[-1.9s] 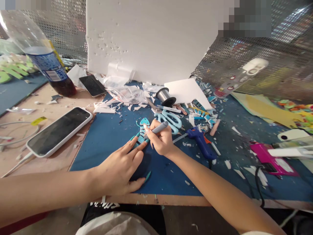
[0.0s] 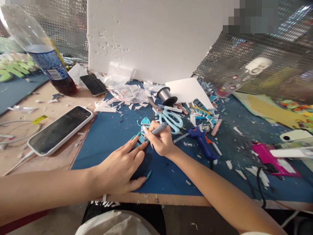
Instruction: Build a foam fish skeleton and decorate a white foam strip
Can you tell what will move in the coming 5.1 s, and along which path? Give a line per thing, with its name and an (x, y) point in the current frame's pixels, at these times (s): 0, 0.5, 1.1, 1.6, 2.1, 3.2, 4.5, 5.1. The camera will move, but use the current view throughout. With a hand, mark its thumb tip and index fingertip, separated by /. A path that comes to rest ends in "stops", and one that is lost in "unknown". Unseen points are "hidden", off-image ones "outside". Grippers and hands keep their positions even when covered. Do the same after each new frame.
gray marker pen: (156, 131) (158, 129) (153, 130) (156, 131) (156, 131) (162, 125) (165, 124) (167, 123)
left hand: (145, 177)/(140, 160) (144, 175)/(140, 161) (145, 175)/(140, 159) (145, 175)/(139, 159) (144, 175)/(140, 159) (143, 169)/(140, 157) (142, 167)/(138, 158) (142, 179)/(137, 165)
right hand: (143, 130)/(155, 140) (145, 126)/(154, 138) (142, 128)/(152, 139) (144, 128)/(155, 140) (144, 128)/(154, 140) (150, 121)/(157, 135) (154, 118)/(158, 130) (156, 117)/(160, 129)

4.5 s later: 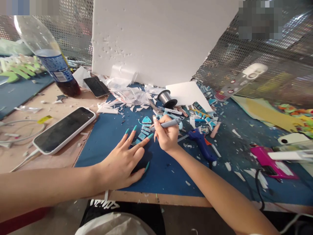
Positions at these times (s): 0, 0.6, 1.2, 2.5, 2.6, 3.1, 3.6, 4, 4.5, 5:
gray marker pen: (165, 125) (167, 124) (162, 128) (153, 131) (152, 131) (155, 130) stops
left hand: (142, 167)/(139, 158) (143, 178)/(137, 165) stops
right hand: (155, 120)/(159, 131) (156, 119)/(161, 130) (151, 124)/(155, 135) (142, 129)/(149, 138) (142, 129)/(150, 138) (143, 128)/(152, 139) (145, 129)/(153, 139) stops

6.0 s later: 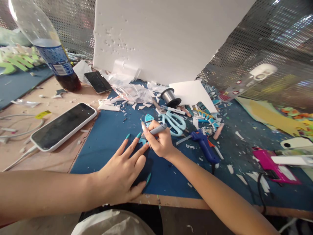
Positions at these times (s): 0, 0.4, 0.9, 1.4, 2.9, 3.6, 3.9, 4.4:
gray marker pen: (155, 131) (156, 131) (158, 132) (159, 132) (165, 132) (155, 132) stops
right hand: (144, 129)/(152, 139) (145, 129)/(154, 140) (147, 128)/(156, 140) (148, 128)/(157, 140) (151, 128)/(159, 140) (144, 129)/(152, 140) stops

